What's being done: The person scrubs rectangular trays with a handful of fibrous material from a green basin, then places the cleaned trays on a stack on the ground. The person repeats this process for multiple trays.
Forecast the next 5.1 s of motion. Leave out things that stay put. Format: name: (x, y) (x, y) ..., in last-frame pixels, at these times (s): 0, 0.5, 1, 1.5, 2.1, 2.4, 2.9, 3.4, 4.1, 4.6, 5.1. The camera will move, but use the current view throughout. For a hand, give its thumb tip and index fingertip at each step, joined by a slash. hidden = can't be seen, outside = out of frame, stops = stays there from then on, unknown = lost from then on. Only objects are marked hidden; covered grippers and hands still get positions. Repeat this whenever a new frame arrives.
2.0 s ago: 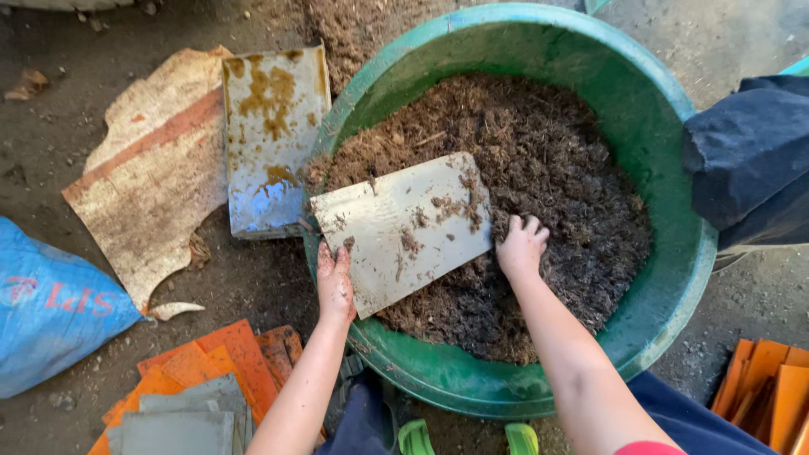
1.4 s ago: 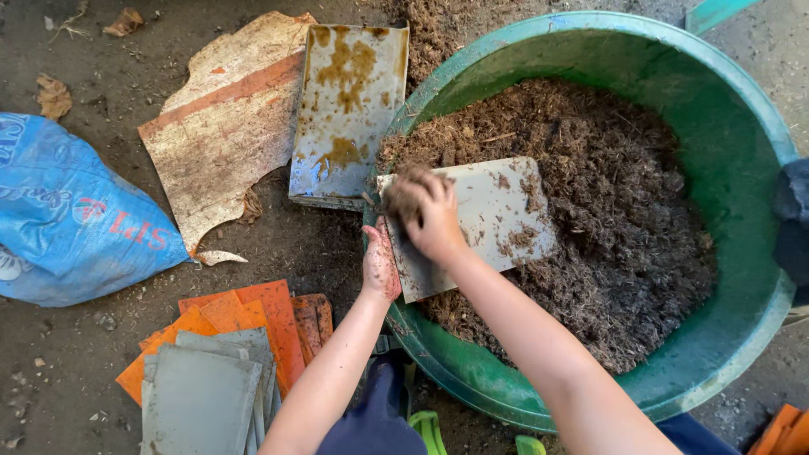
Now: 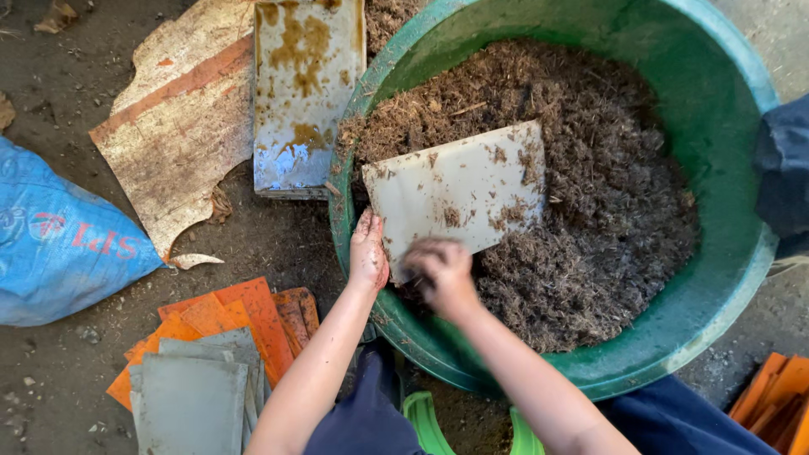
pale rectangular tray with a yellow stain: (455, 197) (448, 193) (433, 196) (462, 233) (430, 241) (409, 247) (400, 212) (457, 214) (453, 221) (434, 228) (432, 223)
handful of brown fibre: (422, 263) (400, 241) (487, 202) (564, 169) (427, 126) (446, 151) (561, 204) (409, 221) (406, 198) (439, 179) (524, 229)
left hand: (376, 214)/(371, 202) (369, 216)/(364, 207) (362, 207)/(349, 190) (381, 262)/(398, 260) (362, 269)/(350, 249) (341, 286)/(336, 260) (326, 259)/(309, 230) (377, 241)/(372, 231) (382, 251)/(374, 239) (379, 251)/(369, 241) (366, 251)/(356, 241)
right hand: (423, 269)/(416, 262) (399, 245)/(393, 229) (545, 187)/(542, 152) (563, 178)/(572, 137) (419, 140)/(422, 107) (470, 176)/(443, 149) (568, 224)/(554, 184) (399, 242)/(400, 210) (414, 200)/(407, 187) (448, 177)/(441, 180) (519, 239)/(525, 218)

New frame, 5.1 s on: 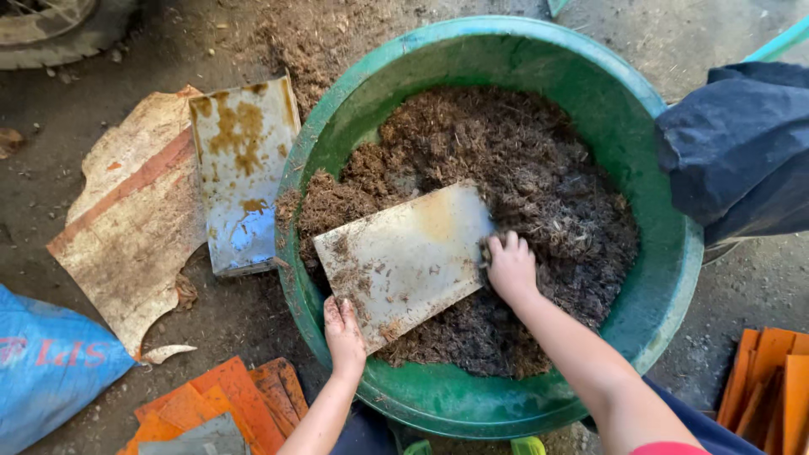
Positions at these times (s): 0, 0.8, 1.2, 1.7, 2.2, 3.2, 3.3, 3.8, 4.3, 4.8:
pale rectangular tray with a yellow stain: (404, 262) (397, 265) (384, 263) (427, 252) (436, 248) (426, 251) (426, 253) (425, 250) (411, 257) (400, 271)
handful of brown fibre: (493, 250) (491, 233) (484, 219) (353, 232) (347, 231) (415, 269) (386, 290) (390, 335) (451, 252) (475, 196)
left hand: (344, 303)/(334, 294) (339, 305)/(329, 296) (321, 301)/(305, 292) (352, 286)/(337, 270) (367, 286)/(352, 268) (332, 287)/(359, 267) (327, 290)/(354, 269) (319, 293)/(360, 273) (350, 286)/(352, 280) (354, 298)/(352, 279)
right hand: (491, 260)/(492, 239) (488, 242)/(486, 224) (479, 224)/(485, 212) (360, 232)/(346, 226) (347, 230)/(340, 228) (417, 295)/(407, 287) (390, 318)/(378, 310) (394, 350)/(378, 336) (424, 262)/(430, 246) (465, 211)/(460, 184)

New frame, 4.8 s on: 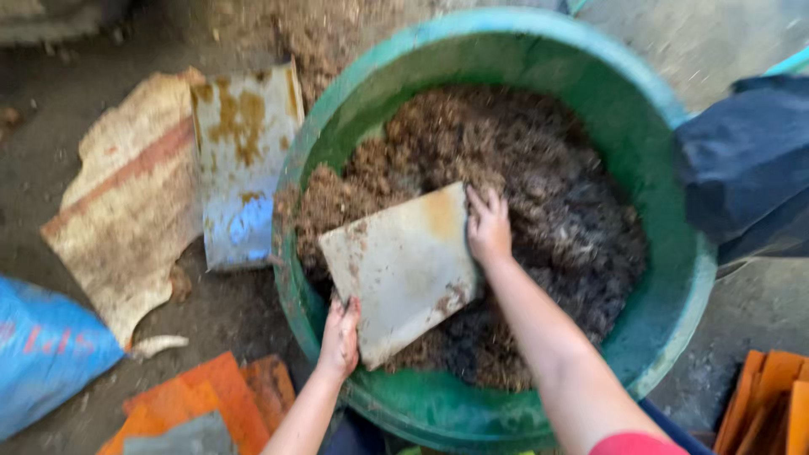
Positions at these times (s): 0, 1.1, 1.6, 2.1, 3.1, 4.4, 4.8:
pale rectangular tray with a yellow stain: (399, 270) (361, 284) (345, 206) (363, 159) (181, 316) outside outside
left hand: (352, 296)/(350, 276) (293, 322)/(280, 304) (265, 250)/(250, 222) (265, 142)/(263, 121) (31, 401)/(26, 397) (254, 239)/(241, 236) (257, 234)/(236, 241)
right hand: (469, 212)/(465, 185) (392, 237)/(378, 215) (527, 213)/(491, 197) (517, 200)/(508, 162) (547, 165)/(546, 128) (460, 316)/(454, 254) (477, 311)/(458, 265)

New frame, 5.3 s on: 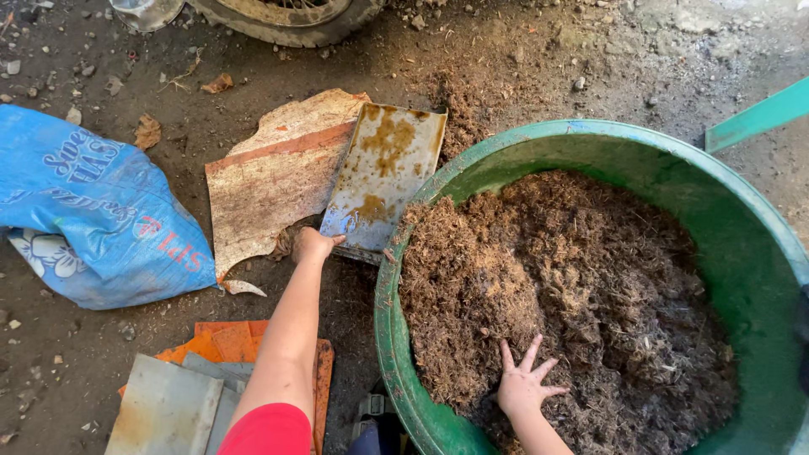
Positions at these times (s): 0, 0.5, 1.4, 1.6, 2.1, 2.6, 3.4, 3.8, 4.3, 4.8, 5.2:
bunch of greasy brown-stained trays: (384, 177) (384, 177) (384, 177) (384, 177) (384, 177) (386, 177) (384, 170) (380, 163) (388, 155) (393, 150) (295, 184)
left hand: (345, 236)/(317, 242) (348, 230)/(332, 231) (331, 235)/(318, 231) (338, 240)/(320, 238) (340, 233)/(316, 240) (328, 223)/(328, 230) (315, 204)/(311, 212) (326, 190)/(308, 193) (354, 192)/(332, 190) (365, 184)/(366, 185) (246, 204)/(243, 185)
right hand: (518, 387)/(504, 340) (512, 388)/(503, 340) (514, 385)/(504, 342) (513, 385)/(504, 341) (515, 383)/(504, 342) (516, 387)/(506, 343) (523, 389)/(513, 346) (533, 397)/(522, 350) (533, 392)/(521, 348) (530, 399)/(517, 353) (511, 383)/(497, 344)

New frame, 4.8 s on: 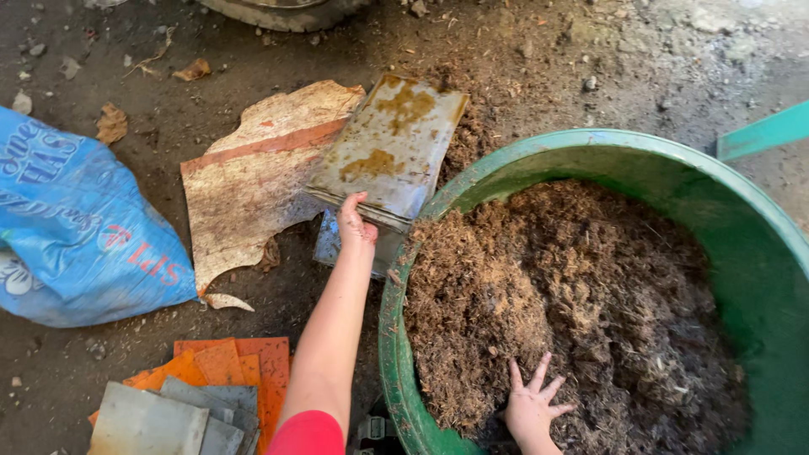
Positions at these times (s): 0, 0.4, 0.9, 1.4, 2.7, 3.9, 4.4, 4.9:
bunch of greasy brown-stained trays: (389, 149) (285, 190) (325, 226) (456, 191) (476, 197) stops
grey rectangular tray: hidden hidden hidden hidden (482, 213) (433, 346) (437, 347) (444, 340)
handful of brown fibre: hidden hidden hidden hidden hidden (525, 347) (550, 320) (509, 371)
left hand: (358, 184)/(359, 184) (229, 211)/(225, 187) (226, 213)/(226, 202) (405, 138)/(391, 94) (436, 189)/(422, 164) (374, 350)/(370, 326) (372, 350)/(366, 326) (369, 343)/(365, 319)
right hand: (526, 403)/(512, 356) (508, 387)/(493, 348) (496, 380)/(487, 330) (486, 379)/(477, 336) (501, 364)/(489, 332) (513, 336)/(531, 336) (537, 319)/(541, 309) (497, 375)/(510, 364)

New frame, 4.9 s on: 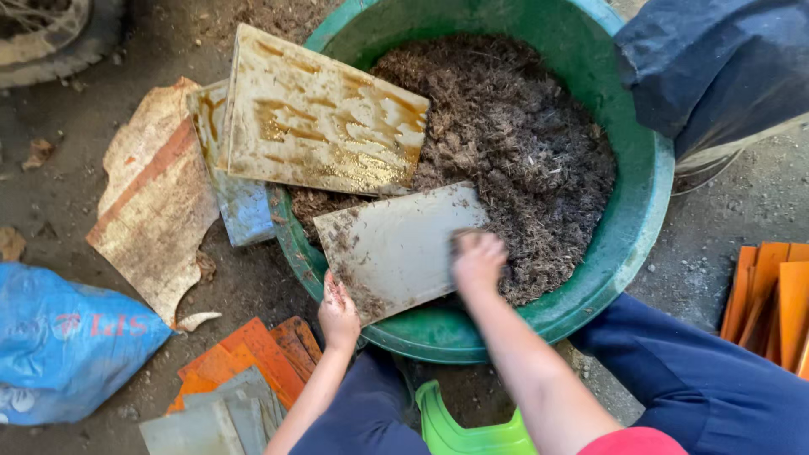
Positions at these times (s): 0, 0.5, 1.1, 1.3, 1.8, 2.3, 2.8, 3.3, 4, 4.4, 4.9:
grey rectangular tray: (402, 250) (375, 244) (381, 237) (378, 245) (390, 245) (391, 234) (381, 247) (379, 243) (394, 224) (384, 235) (402, 233)
handful of brown fibre: (470, 243) (357, 268) (373, 256) (393, 207) (495, 146) (438, 208) (448, 169) (458, 171) (419, 239) (446, 212) (347, 198)
left hand: (342, 287)/(328, 271) (310, 299)/(300, 287) (322, 292)/(307, 279) (322, 295)/(308, 281) (331, 293)/(316, 279) (344, 278)/(328, 263) (341, 290)/(325, 274) (334, 288)/(318, 273) (346, 268)/(331, 254) (335, 278)/(320, 265) (345, 281)/(330, 267)
right hand: (462, 251)/(468, 237) (354, 282)/(354, 257) (370, 278)/(367, 256) (398, 221)/(393, 211) (485, 191)/(469, 168) (424, 218)/(429, 191) (428, 162)/(459, 150) (433, 186)/(437, 162) (405, 253)/(417, 226) (435, 224)/(442, 198) (352, 212)/(359, 179)

